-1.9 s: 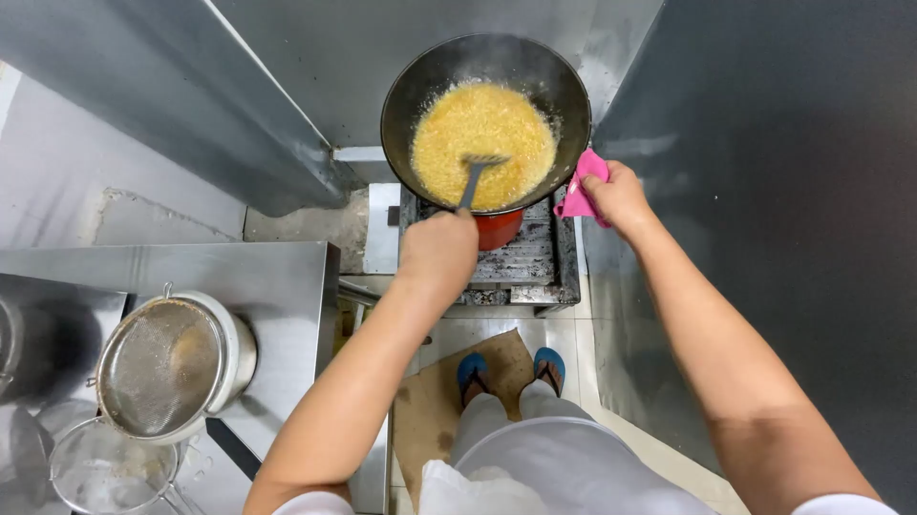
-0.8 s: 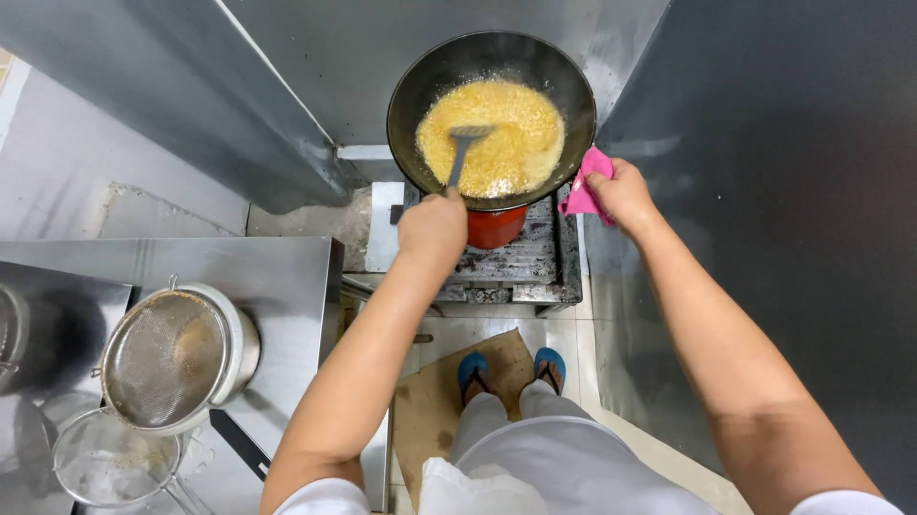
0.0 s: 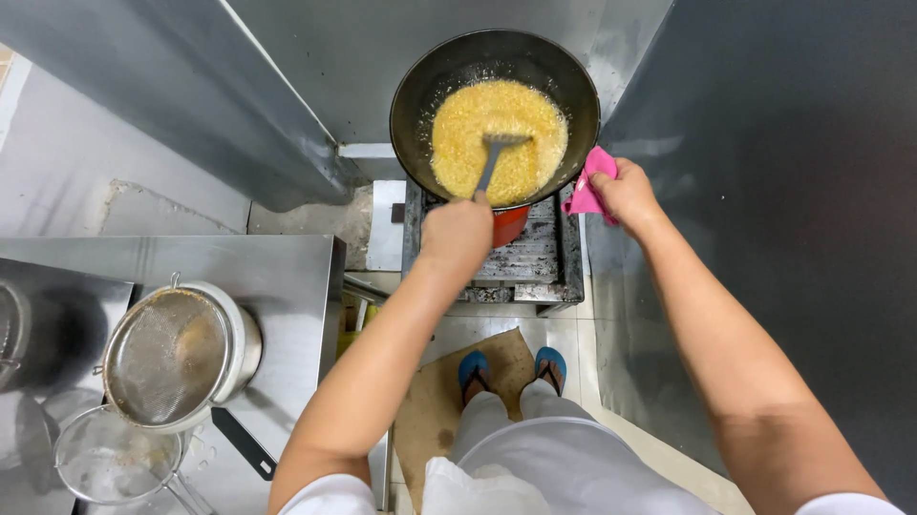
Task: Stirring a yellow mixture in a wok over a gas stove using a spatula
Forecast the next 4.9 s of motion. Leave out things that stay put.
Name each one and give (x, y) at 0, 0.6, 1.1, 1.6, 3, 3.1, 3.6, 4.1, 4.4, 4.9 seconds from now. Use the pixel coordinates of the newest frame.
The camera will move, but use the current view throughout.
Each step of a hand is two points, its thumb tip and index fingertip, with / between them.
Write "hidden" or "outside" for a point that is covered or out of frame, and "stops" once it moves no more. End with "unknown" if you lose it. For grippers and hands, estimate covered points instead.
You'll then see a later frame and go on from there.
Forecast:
grey slotted spatula: (490, 163) (464, 156) (458, 162) (456, 168) (448, 164) (442, 194) (462, 155) (489, 141) (481, 180) (436, 202)
left hand: (473, 216)/(476, 208) (456, 210)/(455, 208) (454, 217)/(451, 211) (450, 226)/(448, 213) (408, 217)/(424, 208) (394, 239)/(405, 239) (430, 209)/(446, 188) (463, 197)/(476, 177) (442, 227)/(456, 221) (382, 238)/(395, 239)

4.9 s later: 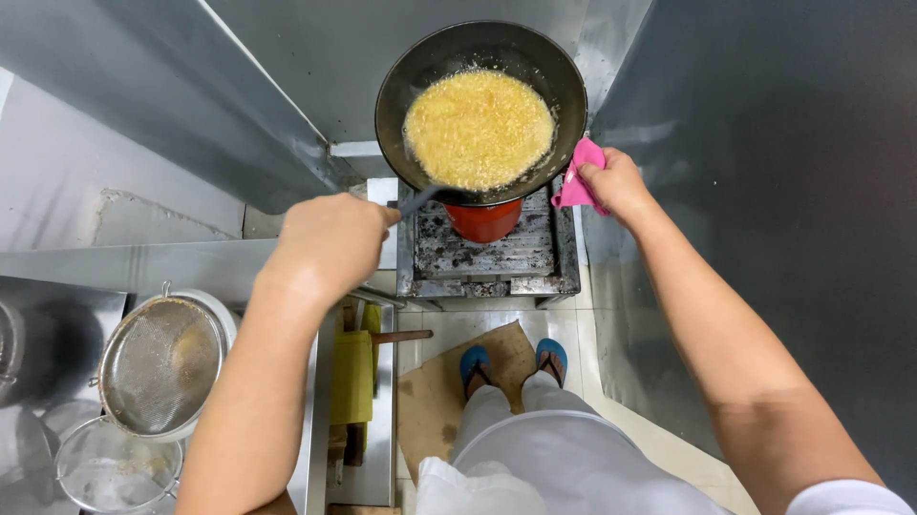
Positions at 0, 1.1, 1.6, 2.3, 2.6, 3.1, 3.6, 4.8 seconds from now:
grey slotted spatula: (421, 199) (442, 167) (444, 175) (478, 158) (466, 190) (479, 177) (414, 124) (415, 158)
left hand: (368, 237)/(382, 238) (431, 230)/(433, 213) (434, 240)/(435, 225) (461, 219)/(468, 198) (456, 248)/(456, 235) (463, 244)/(464, 226) (398, 172)/(399, 155) (405, 232)/(405, 210)

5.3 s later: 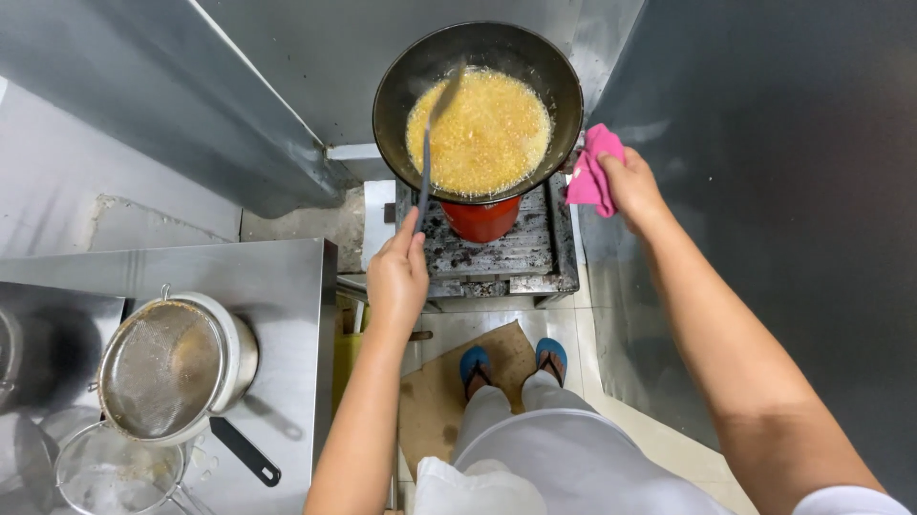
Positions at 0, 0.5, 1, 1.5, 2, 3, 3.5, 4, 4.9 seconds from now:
grey slotted spatula: (427, 147) (417, 143) (411, 146) (415, 171) (414, 170) (401, 188) (405, 223) (417, 241) (440, 185)
pink cloth: (593, 172) (638, 242) (638, 408) (641, 449) (640, 442) (638, 419) (664, 388) (655, 382) (645, 435)
left hand: (418, 236)/(416, 210) (409, 242)/(407, 213) (398, 247)/(397, 216) (393, 247)/(396, 222) (395, 250)/(396, 224) (374, 258)/(385, 238) (388, 314)/(394, 292) (401, 324)/(408, 298) (386, 226)/(404, 219)
right hand: (597, 157)/(596, 162) (658, 227)/(651, 237) (648, 390)/(641, 390) (656, 432)/(645, 440) (655, 425)/(650, 434) (649, 402)/(647, 412) (671, 369)/(669, 376) (659, 364)/(657, 370) (657, 418)/(648, 417)

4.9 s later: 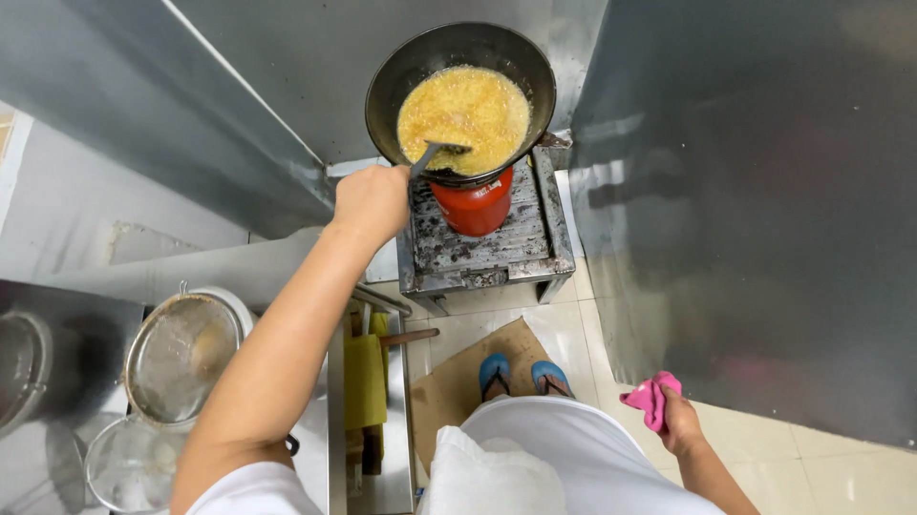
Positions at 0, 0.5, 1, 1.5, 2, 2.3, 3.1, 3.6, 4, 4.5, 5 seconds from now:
grey slotted spatula: (427, 157) (428, 80) (437, 138) (406, 168) (408, 176) (447, 145) (431, 132) (419, 161) (436, 156) (447, 105) (463, 138)
pink cloth: (651, 399) (660, 452) (663, 441) (613, 325) (576, 161) (570, 144) (561, 150) stops
left hand: (381, 198)/(397, 192) (391, 125)/(412, 115) (392, 182)/(411, 179) (367, 204)/(372, 198) (368, 214)/(376, 208) (418, 199)/(423, 184) (413, 188)/(416, 179) (377, 208)/(393, 207) (395, 205)/(411, 203) (429, 151)/(433, 144) (442, 197)/(443, 188)
right hand: (661, 380)/(652, 382) (672, 434)/(664, 440) (676, 426)/(668, 429) (615, 300)/(611, 301) (588, 143)/(586, 147) (578, 124)/(579, 119) (559, 140)/(558, 133) stops

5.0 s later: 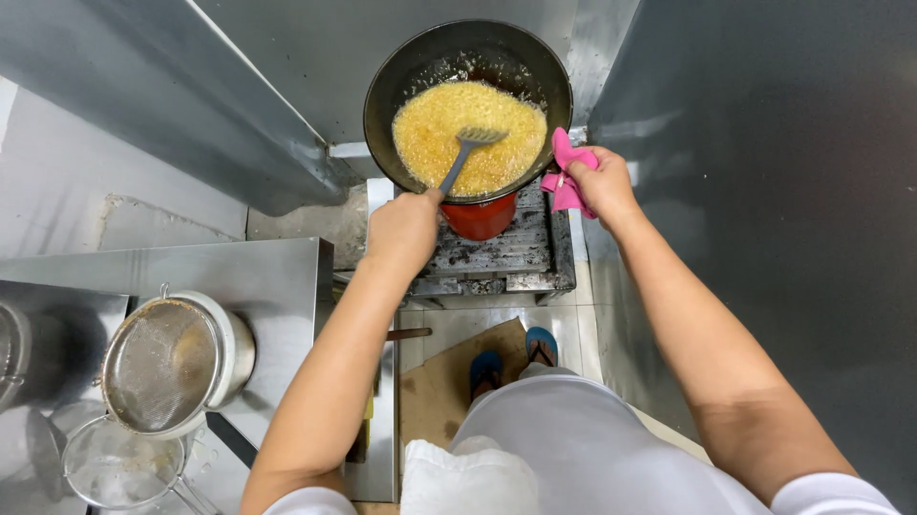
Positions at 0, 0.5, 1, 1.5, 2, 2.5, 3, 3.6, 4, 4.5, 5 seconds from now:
grey slotted spatula: (460, 160) (415, 195) (446, 168) (453, 151) (438, 153) (433, 163) (432, 164) (458, 177) (444, 182) (455, 177) (463, 163)
left hand: (433, 222)/(436, 212) (371, 233)/(381, 221) (416, 220)/(420, 207) (432, 212)/(439, 201) (422, 217)/(427, 207) (424, 222)/(428, 216) (423, 223)/(427, 219) (452, 228)/(453, 225) (437, 230)/(441, 235) (447, 232)/(451, 230) (450, 217)/(455, 215)

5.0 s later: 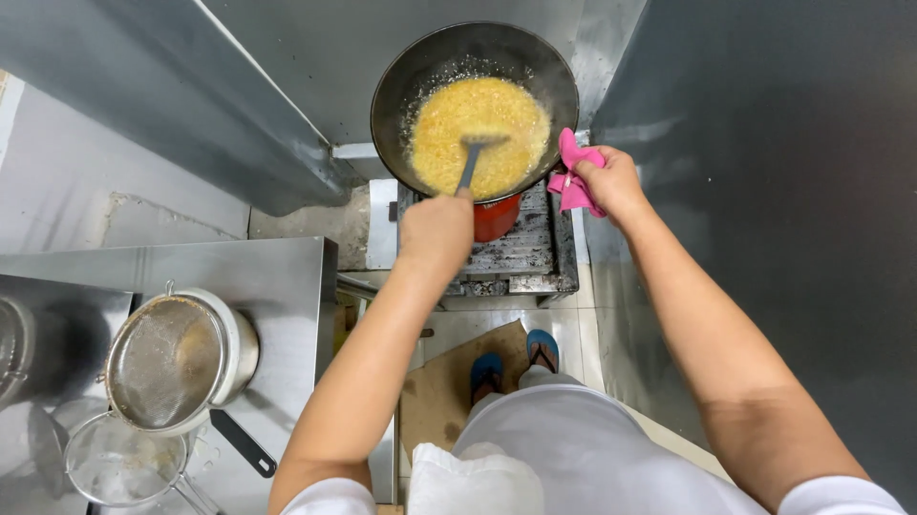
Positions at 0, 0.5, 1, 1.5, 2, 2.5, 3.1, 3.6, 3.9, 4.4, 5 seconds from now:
grey slotted spatula: (470, 163) (454, 151) (411, 146) (423, 167) (419, 177) (399, 171) (391, 177) (392, 177) (392, 177) (392, 179) (416, 199)
left hand: (457, 216)/(461, 214) (438, 195)/(440, 192) (384, 207)/(389, 194) (394, 222)/(402, 212) (389, 240)/(399, 226) (378, 243)/(384, 226) (378, 251)/(381, 233) (380, 251)/(383, 233) (381, 251)/(384, 234) (381, 254)/(383, 235) (387, 267)/(393, 246)

